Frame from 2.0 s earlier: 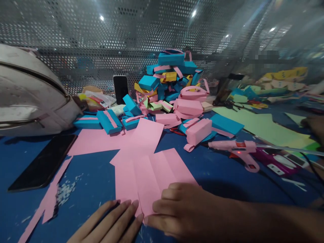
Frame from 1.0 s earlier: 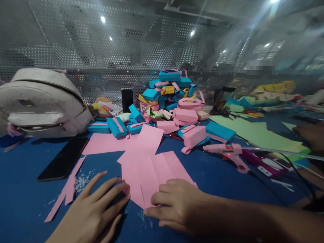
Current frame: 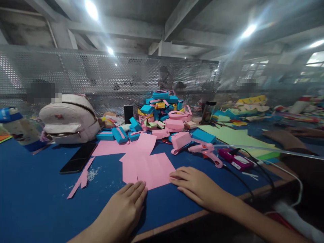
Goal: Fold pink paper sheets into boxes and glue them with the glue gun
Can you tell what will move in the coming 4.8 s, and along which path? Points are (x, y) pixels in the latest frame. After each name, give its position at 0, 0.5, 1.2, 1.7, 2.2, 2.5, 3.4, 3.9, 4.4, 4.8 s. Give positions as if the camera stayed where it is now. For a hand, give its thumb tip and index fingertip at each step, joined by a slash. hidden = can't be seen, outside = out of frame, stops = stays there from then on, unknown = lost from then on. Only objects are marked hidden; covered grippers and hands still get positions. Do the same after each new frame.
creased pink paper sheet: (148, 170) (148, 166) (149, 164) (147, 165) (146, 164) (145, 161) (148, 169) stops
left hand: (139, 201)/(150, 189) (162, 184)/(164, 182) (160, 184)/(166, 181) (156, 188)/(167, 181) (162, 197)/(168, 183) (160, 199)/(169, 180) (127, 166)/(134, 150) (88, 153)/(89, 142) (112, 168)/(116, 159) (114, 173)/(121, 167)
right hand: (179, 187)/(169, 183) (179, 179)/(175, 178) (168, 176)/(170, 176) (161, 174)/(165, 171) (163, 171)/(164, 171) (165, 170)/(165, 171) (180, 171)/(173, 166) (181, 172)/(172, 169) (189, 169)/(181, 167) (189, 169)/(181, 168)

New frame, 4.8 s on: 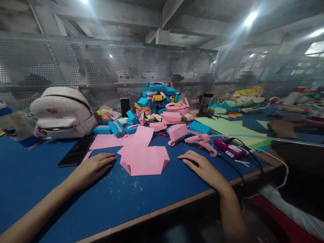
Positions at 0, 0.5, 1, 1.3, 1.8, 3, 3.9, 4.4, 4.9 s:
creased pink paper sheet: (145, 161) (145, 161) (145, 161) (145, 161) (145, 162) (137, 154) (132, 148) (143, 165) (146, 167)
left hand: (111, 165)/(118, 159) (111, 165)/(117, 159) (111, 165)/(117, 159) (111, 165)/(117, 159) (130, 163)/(132, 160) (129, 170)/(125, 167) (111, 147)/(115, 149) (115, 146)/(117, 144) (126, 153)/(128, 148)
right hand: (184, 159)/(177, 158) (185, 159)/(178, 159) (185, 159)/(178, 159) (185, 159)/(178, 160) (158, 168)/(160, 164) (151, 160)/(152, 158) (150, 156)/(141, 154) (147, 147)/(144, 143) (145, 144)/(144, 144)

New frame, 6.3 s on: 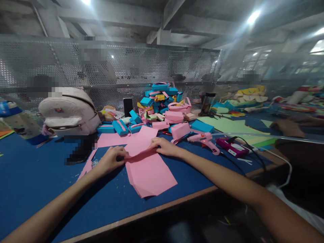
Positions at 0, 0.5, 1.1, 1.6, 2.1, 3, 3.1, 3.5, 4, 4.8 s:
creased pink paper sheet: (150, 172) (150, 175) (151, 176) (148, 179) (150, 175) (154, 178) (153, 175) (148, 168) (144, 161) (142, 159)
left hand: (127, 158)/(130, 159) (125, 162)/(134, 162) (106, 174)/(133, 170) (105, 176)/(132, 171) (111, 175)/(133, 171) (134, 148)/(136, 152) (134, 148)/(135, 153) (127, 156)/(130, 144) (134, 178)/(139, 181) (131, 170)/(129, 176)
right hand: (157, 149)/(148, 151) (154, 153)/(144, 155) (154, 154)/(144, 158) (140, 165)/(135, 156) (156, 159)/(154, 149) (145, 145)/(143, 146) (145, 144)/(143, 145) (149, 151)/(143, 147) (159, 188)/(151, 176) (150, 163)/(158, 164)

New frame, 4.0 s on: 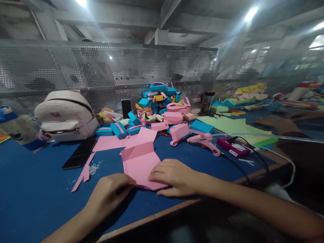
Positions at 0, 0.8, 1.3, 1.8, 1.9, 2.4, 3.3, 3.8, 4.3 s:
creased pink paper sheet: (143, 165) (141, 163) (139, 162) (143, 164) (142, 164) (141, 165) (141, 164) (139, 145) (144, 166)
left hand: (132, 184)/(137, 186) (130, 175)/(128, 182) (127, 192)/(144, 180) (112, 200)/(134, 184) (112, 199)/(135, 187) (124, 174)/(136, 169) (118, 165)/(127, 164) (137, 164)/(126, 132) (144, 157)/(145, 144)
right hand: (158, 194)/(150, 181) (149, 167)/(157, 168) (145, 177)/(143, 177) (177, 172)/(170, 177) (178, 172)/(173, 178) (153, 167)/(150, 162) (159, 171)/(148, 170) (143, 152)/(142, 140) (134, 153)/(135, 143)

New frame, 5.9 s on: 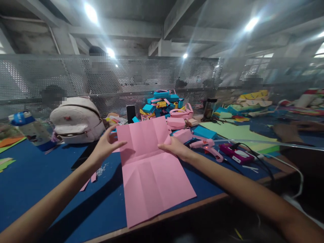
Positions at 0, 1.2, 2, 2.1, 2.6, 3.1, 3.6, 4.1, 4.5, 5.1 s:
creased pink paper sheet: (150, 167) (147, 179) (145, 167) (148, 161) (136, 169) (147, 181) (146, 177) (147, 168) (145, 182) (137, 142)
left hand: (128, 141)/(122, 125) (129, 165)/(127, 167) (125, 155)/(125, 149) (125, 164)/(124, 151) (119, 134)/(120, 126) (132, 138)/(132, 124) (132, 163)/(127, 164) (131, 171)/(134, 166) (127, 166)/(132, 164) (115, 146)/(125, 144)
right hand: (157, 145)/(158, 143) (160, 160)/(159, 157) (165, 149)/(174, 160) (166, 149)/(172, 159) outside (156, 161)/(152, 149) (158, 159)/(156, 151) (159, 162)/(153, 160) (159, 158)/(153, 156) (169, 125)/(165, 123)

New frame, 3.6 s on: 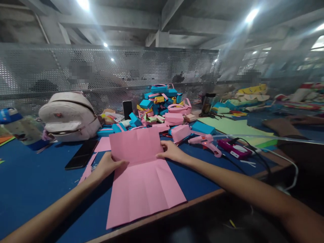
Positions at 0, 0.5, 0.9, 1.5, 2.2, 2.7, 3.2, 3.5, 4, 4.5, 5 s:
creased pink paper sheet: (143, 175) (144, 167) (142, 182) (132, 141) (135, 163) (139, 149) (134, 136) (138, 153) (142, 159) (143, 162) (145, 163)
left hand: (128, 162)/(123, 163) (127, 171)/(131, 165) (122, 166)/(128, 163) (108, 145)/(119, 143) (116, 144)/(127, 137) (112, 143)/(110, 147) (116, 135)/(114, 129) (124, 168)/(123, 171) (120, 170)/(123, 176) (117, 176)/(114, 170) (134, 201)/(143, 177)
right hand: (156, 157)/(153, 149) (156, 160)/(150, 157) (157, 156)/(150, 154) (167, 121)/(163, 119) (155, 136)/(154, 138) (156, 133)/(154, 135) (154, 127)/(153, 124) (159, 159)/(159, 160) (162, 163)/(167, 170) (163, 170)/(173, 172) (166, 166)/(170, 161)

